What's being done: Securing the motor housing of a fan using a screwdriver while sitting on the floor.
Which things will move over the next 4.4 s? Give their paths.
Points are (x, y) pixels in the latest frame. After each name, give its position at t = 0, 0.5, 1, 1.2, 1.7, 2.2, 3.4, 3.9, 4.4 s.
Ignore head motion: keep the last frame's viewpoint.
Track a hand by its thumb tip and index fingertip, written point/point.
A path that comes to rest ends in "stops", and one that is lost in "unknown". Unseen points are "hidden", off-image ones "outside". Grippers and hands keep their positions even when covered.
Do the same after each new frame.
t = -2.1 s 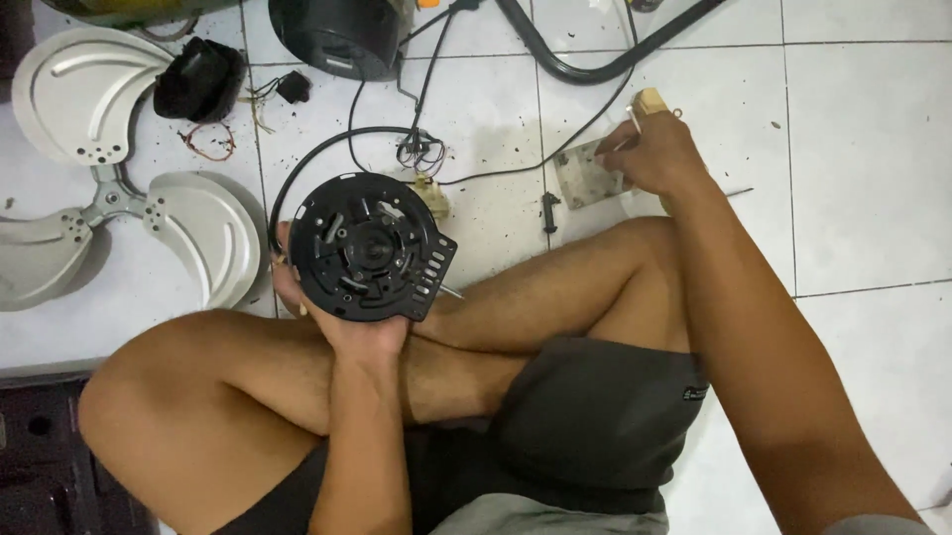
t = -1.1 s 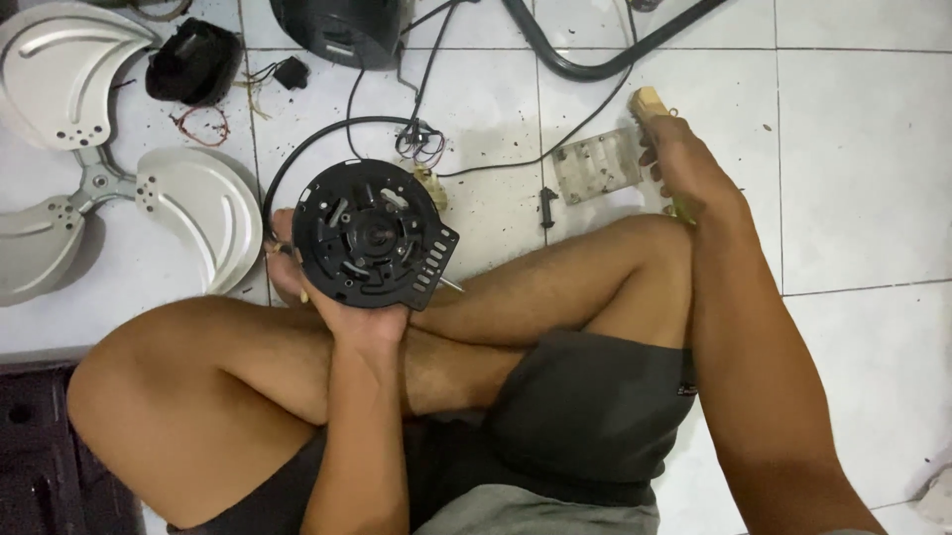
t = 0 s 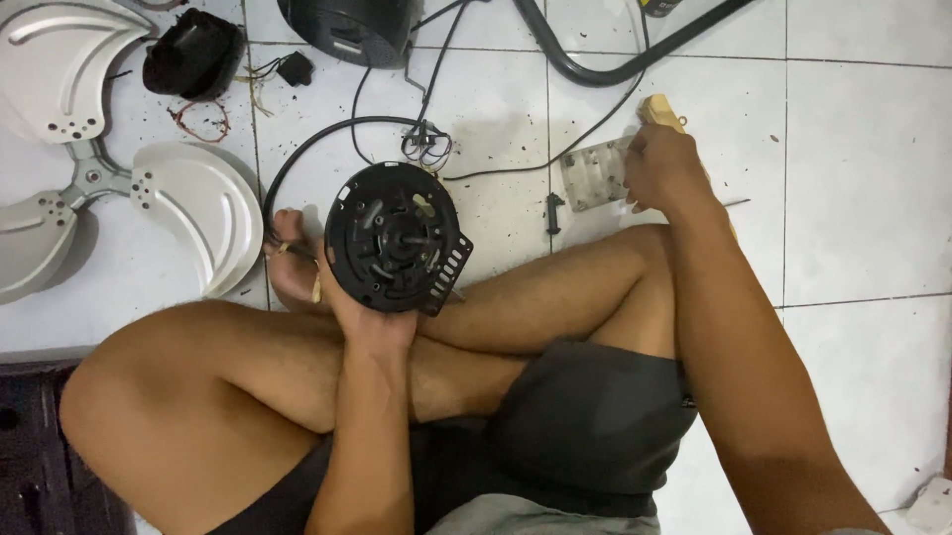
black round fan motor: (394, 238) (392, 241) (391, 239) (391, 240) (409, 234) (417, 237) (399, 239) (395, 239) (408, 229)
green-handled screwdriver: (681, 211) (681, 211) (681, 211) (681, 211) (681, 211) (681, 211) (681, 211) (681, 211) (578, 235)
small metal screw: hidden hidden (596, 124) (574, 126) (439, 228) (393, 223) hidden hidden hidden
left hand: (363, 212)/(386, 206) (375, 216)/(398, 214) (372, 207)/(395, 210) (368, 202)/(392, 205) (361, 198)/(387, 201) (360, 199)/(386, 204) (343, 194)/(374, 168) (361, 210)/(369, 168) (356, 212)/(363, 173)
right hand: (638, 159)/(632, 154) (642, 158)/(637, 154) (599, 132)/(591, 119) (582, 136)/(572, 124) (468, 206)/(468, 189) (415, 229)/(409, 218) (397, 226)/(405, 212) (424, 234)/(415, 200) (537, 172)/(510, 221)

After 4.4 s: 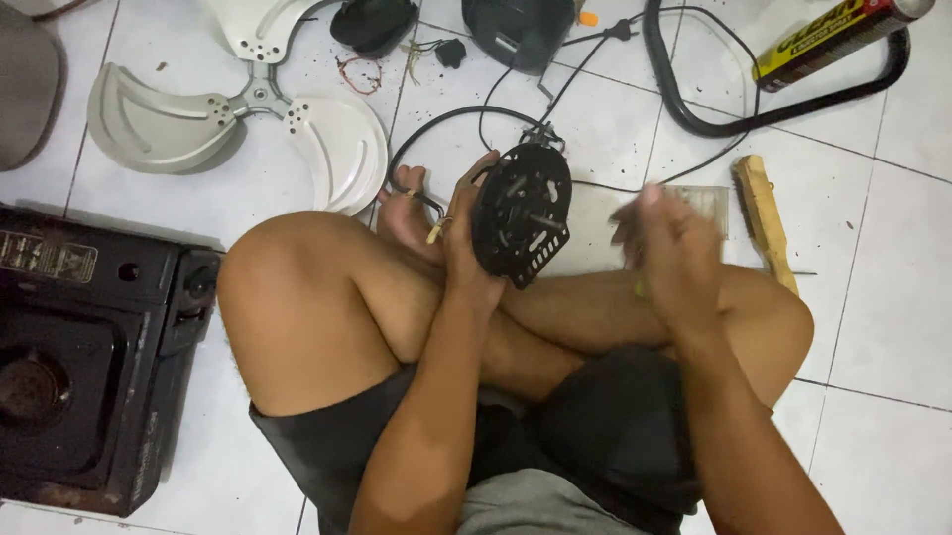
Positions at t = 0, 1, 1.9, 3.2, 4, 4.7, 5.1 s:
green-handled screwdriver: (641, 267) (593, 239) (603, 235) (591, 240) (597, 252) (589, 246) (590, 245)
right hand: (661, 183)/(618, 224) (582, 245)/(571, 216) (595, 244)/(617, 226) (586, 222)/(568, 228) (584, 235)/(569, 240) (585, 264)/(572, 226) (588, 236)/(572, 224)

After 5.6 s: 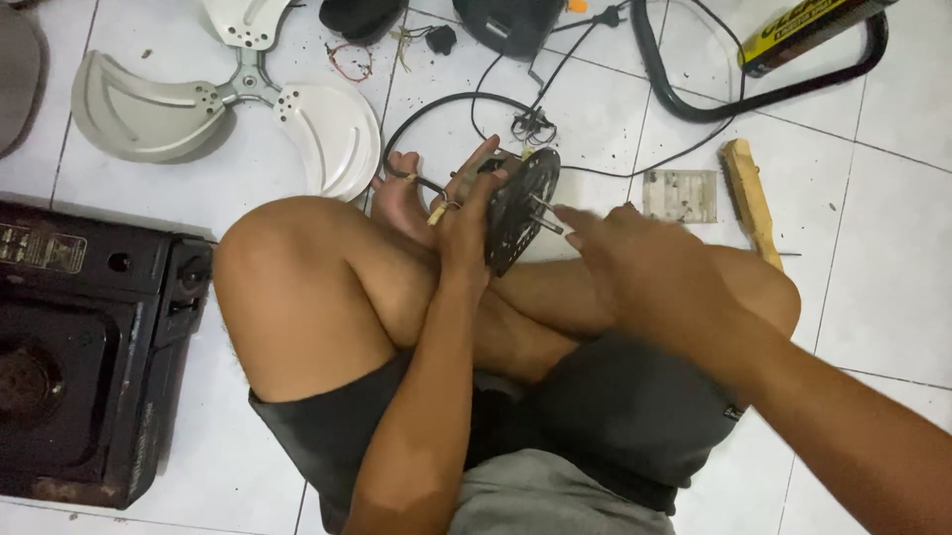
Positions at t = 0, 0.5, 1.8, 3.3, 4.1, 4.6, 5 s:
green-handled screwdriver: (582, 235) (586, 238) (595, 243) (582, 241) (594, 262) (574, 252) (597, 269)
left hand: (506, 172)/(494, 138) (495, 183)/(497, 145) (499, 181)/(506, 144) (504, 184)/(509, 141) (505, 182)/(513, 136) (497, 181)/(504, 138) (507, 182)/(514, 139)
right hand: (575, 242)/(566, 214) (603, 268)/(555, 206) (602, 279)/(560, 209) (591, 261)/(566, 210) (587, 235)/(554, 218) (565, 250)/(541, 220) (577, 237)/(550, 216)

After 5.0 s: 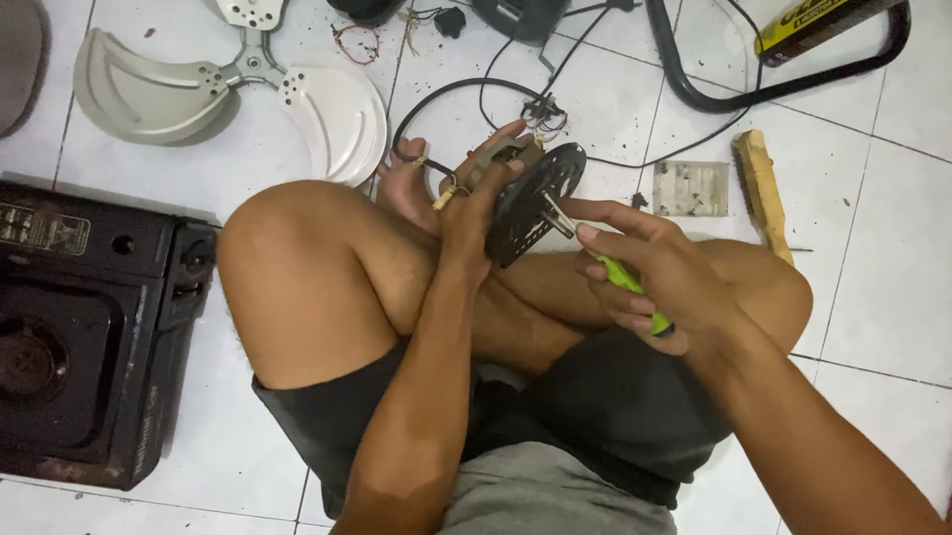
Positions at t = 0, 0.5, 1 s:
black round fan motor: (531, 199) (516, 201) (546, 214)
green-handled screwdriver: (607, 263) (651, 196) (624, 229)
left hand: (516, 171)/(523, 126) (473, 152)/(491, 122) (473, 144)/(507, 142)
right hand: (587, 229)/(559, 207) (631, 169)/(632, 181) (594, 213)/(610, 229)

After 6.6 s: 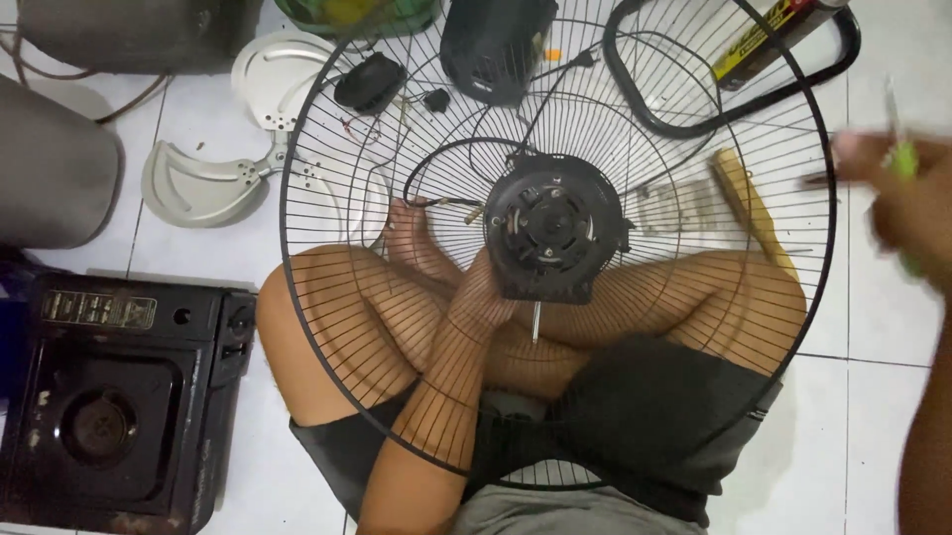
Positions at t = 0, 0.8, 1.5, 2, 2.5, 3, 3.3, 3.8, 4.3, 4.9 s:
black round fan motor: (552, 227) (543, 267) (563, 264) (553, 269) (553, 261) (549, 271) (553, 263) (552, 273) (544, 265) (555, 253)
green-handled screwdriver: (901, 171) (820, 310) (832, 318) (840, 262) (841, 329) (867, 321) (825, 347) (836, 333) (798, 352) (809, 336)
round black wire fan grille: (556, 215) (559, 260) (572, 252) (567, 252) (572, 244) (576, 241) (570, 250) (576, 256) (559, 250) (572, 239)
left hand: (491, 280)/(502, 266) (478, 283)/(488, 272) (483, 297)/(493, 286) (502, 284)/(513, 274) (507, 280)/(518, 270) (510, 282)/(523, 270) (505, 283)/(520, 265) (507, 271)/(528, 264) (504, 258)/(520, 249) (504, 274)/(513, 261)
right hand: (849, 133)/(835, 164) (770, 289)/(757, 278) (785, 294)/(776, 278) (795, 233)/(779, 228) (805, 290)/(790, 301) (840, 272)/(831, 260) (792, 311)/(786, 308) (813, 293)/(797, 294) (770, 325)/(762, 324) (786, 301)/(776, 304)

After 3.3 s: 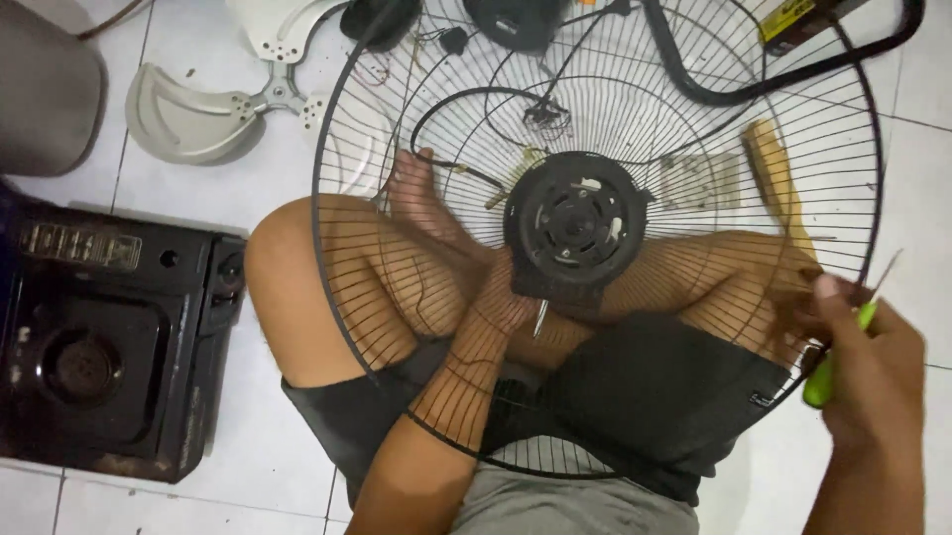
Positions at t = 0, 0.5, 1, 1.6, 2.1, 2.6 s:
green-handled screwdriver: (858, 324) (876, 311) (830, 328) (844, 312) (875, 335) (853, 344)
left hand: (519, 244)/(536, 226) (522, 232)/(544, 226) (520, 219)/(538, 209) (519, 235)/(530, 221) (529, 247)/(540, 226) unknown
right hand: (828, 286)/(819, 283) (856, 267)/(837, 268) (803, 299)/(794, 298) (823, 275)/(811, 278) (915, 279)/(864, 265) (886, 296)/(834, 281)

